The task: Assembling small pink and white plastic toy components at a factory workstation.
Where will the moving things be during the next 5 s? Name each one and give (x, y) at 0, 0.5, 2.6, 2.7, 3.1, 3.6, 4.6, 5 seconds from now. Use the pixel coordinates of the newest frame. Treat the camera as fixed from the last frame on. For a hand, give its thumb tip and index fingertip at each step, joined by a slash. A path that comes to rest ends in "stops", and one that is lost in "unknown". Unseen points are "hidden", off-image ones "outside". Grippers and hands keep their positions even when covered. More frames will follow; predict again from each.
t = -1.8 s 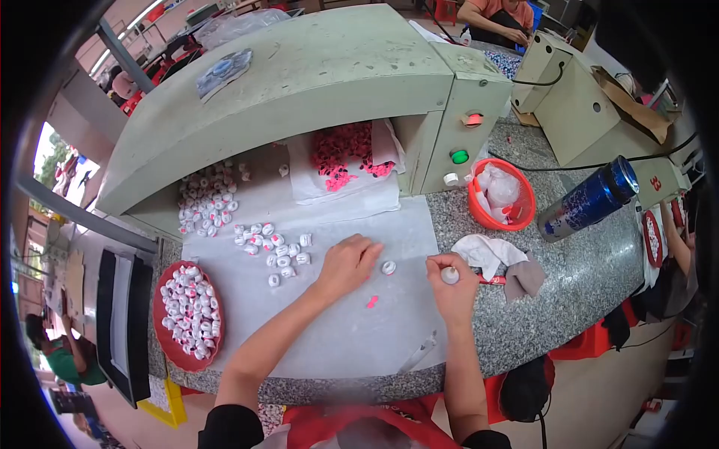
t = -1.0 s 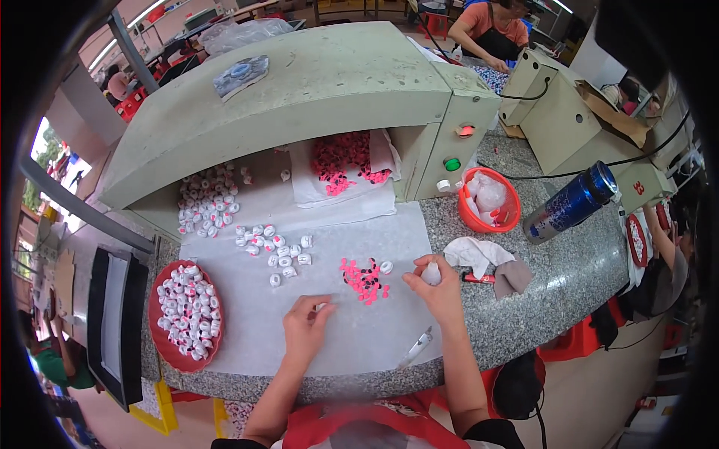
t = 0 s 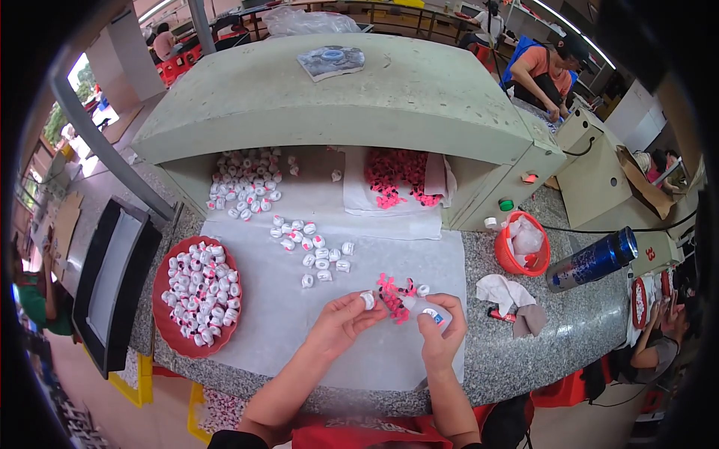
small glue bottle: (431, 315) (420, 336) (396, 429) (391, 432) (380, 440) (382, 441) hidden hidden
white plastic toy head: (366, 301) (356, 311) (335, 273) stops
left hand: (363, 304)/(373, 291) (355, 314)/(359, 298) (399, 405)/(408, 409) (393, 408)/(403, 411) (383, 415)/(396, 419) (382, 415)/(393, 419) (411, 379)/(426, 375) (421, 378)/(434, 372)
right hand: (422, 315)/(428, 299) (407, 335)/(417, 314) (544, 344)/(549, 337) (533, 349)/(538, 342) (442, 377)/(438, 370) (446, 380)/(445, 374) (367, 418)/(377, 415) (367, 419)/(377, 415)

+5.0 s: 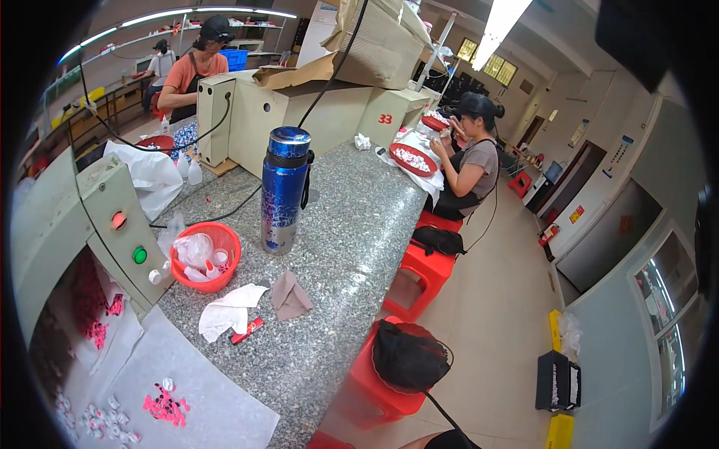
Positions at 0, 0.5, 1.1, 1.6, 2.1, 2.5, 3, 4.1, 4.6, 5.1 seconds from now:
left hand: (271, 436)/(277, 418) (276, 427)/(282, 407) outside outside outside outside outside outside outside outside

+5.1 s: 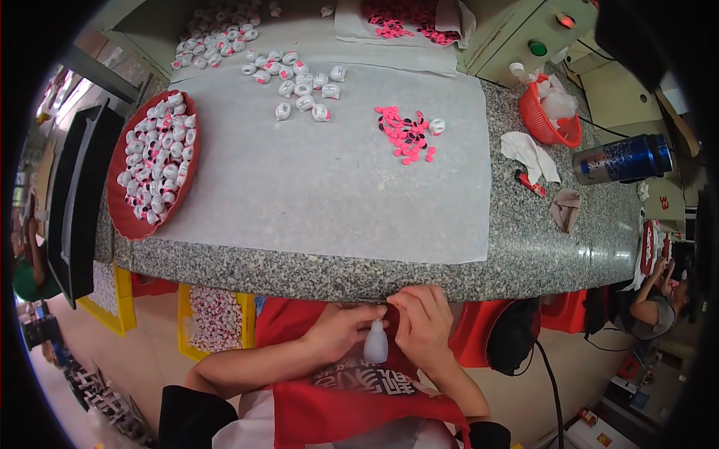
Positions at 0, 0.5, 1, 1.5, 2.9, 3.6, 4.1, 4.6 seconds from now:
small glue bottle: (376, 342) (375, 346) (368, 338) hidden (520, 146) (448, 159) (424, 184) (422, 184)
white plastic toy head: (437, 127) (437, 127) (437, 127) (437, 127) hidden (344, 122) stops
metal blade: (382, 299) (381, 300) (368, 282) hidden (553, 167) stops
left hand: (377, 309)/(383, 304) (377, 313)/(382, 305) (370, 307)/(376, 296) (329, 299)/(340, 297) (437, 137)/(446, 124) (348, 140)/(334, 110) (352, 148)/(340, 112) (353, 147)/(338, 110)
right hand: (403, 305)/(398, 295) (405, 301)/(400, 298) (393, 297)/(392, 282) (362, 297)/(366, 283) (499, 135)/(512, 123) (419, 161)/(445, 130) (396, 181)/(416, 158) (396, 181)/(412, 158)

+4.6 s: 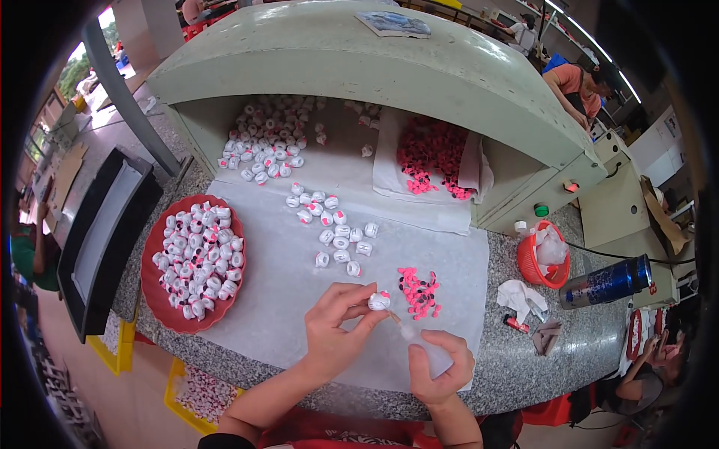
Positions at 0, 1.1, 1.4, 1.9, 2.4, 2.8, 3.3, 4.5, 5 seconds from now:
small glue bottle: (429, 352) (429, 356) (433, 352) (434, 352) (435, 351) (435, 351) (458, 309) (433, 332) (431, 331)
white plastic toy head: (380, 301) (379, 302) (380, 301) (381, 303) (378, 300) (381, 303) (375, 299) (387, 311) (390, 314)
left hand: (381, 312)/(375, 284) (381, 311)/(377, 287) (380, 310)/(377, 285) (378, 316)/(377, 288) (376, 314)/(374, 284) (378, 316)/(376, 286) (377, 312)/(373, 284) (381, 322)/(388, 298) (384, 323)/(391, 304)
right hand: (411, 348)/(426, 333) (412, 350)/(423, 338) (417, 345)/(429, 335) (418, 347)/(429, 335) (420, 342)/(432, 331) (419, 341)/(430, 330) (444, 306)/(445, 300) (396, 321)/(401, 316) (396, 322)/(402, 308)

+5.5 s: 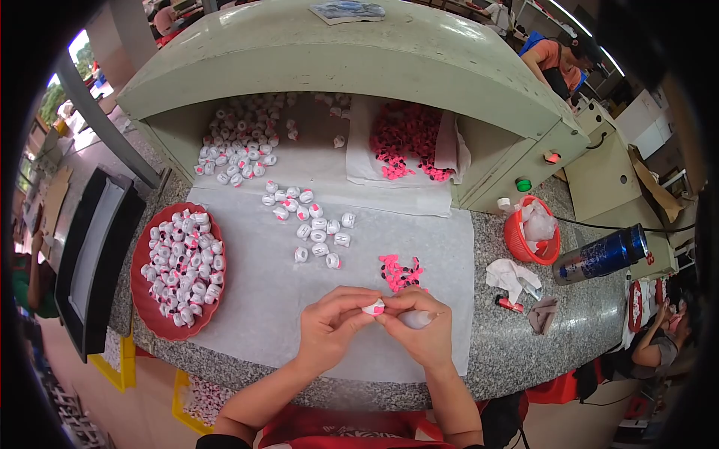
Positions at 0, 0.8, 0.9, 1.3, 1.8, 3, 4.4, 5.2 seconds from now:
small glue bottle: (417, 320) (418, 317) (419, 317) (418, 316) (421, 316) (417, 315) (437, 299) (424, 302)
white plastic toy head: (374, 308) (376, 308) (377, 308) (377, 306) (378, 306) (376, 308) (242, 260) hidden
white plastic toy head: (301, 255) (301, 255) (301, 255) (301, 255) (301, 255) (301, 255) (301, 255) (369, 292)
right hand: (381, 314)/(385, 304) (380, 317)/(388, 307) (380, 315)/(387, 307) (381, 314)/(388, 305) (383, 314)/(390, 306) (383, 317)/(389, 308) (399, 298)/(402, 292) (408, 312)/(420, 288)

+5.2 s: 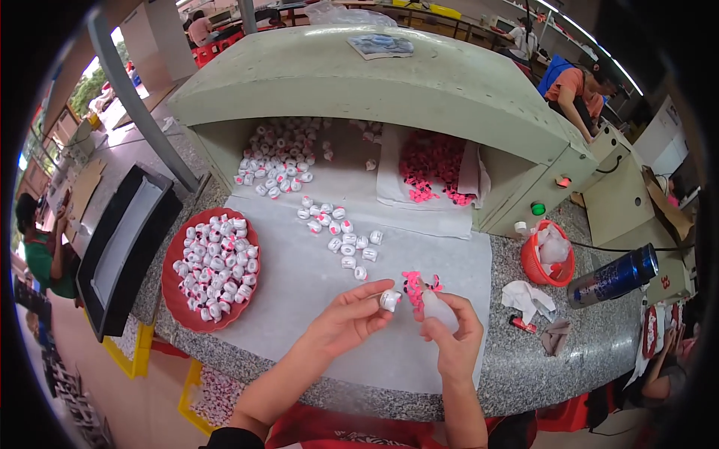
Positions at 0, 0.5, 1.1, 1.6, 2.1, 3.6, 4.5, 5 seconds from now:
small glue bottle: (439, 313) (460, 340) (452, 354) (445, 351) hidden (450, 345) (433, 320) (433, 323)
left hand: (371, 303)/(382, 279) (378, 306)/(387, 283) (389, 321)/(391, 293) (387, 320)/(390, 292) (387, 321)/(391, 294) (384, 321)/(386, 291) (381, 314)/(380, 288) unknown
right hand: (424, 322)/(437, 300) (446, 342)/(460, 323) (439, 351)/(449, 336) (427, 342)/(442, 331) unknown

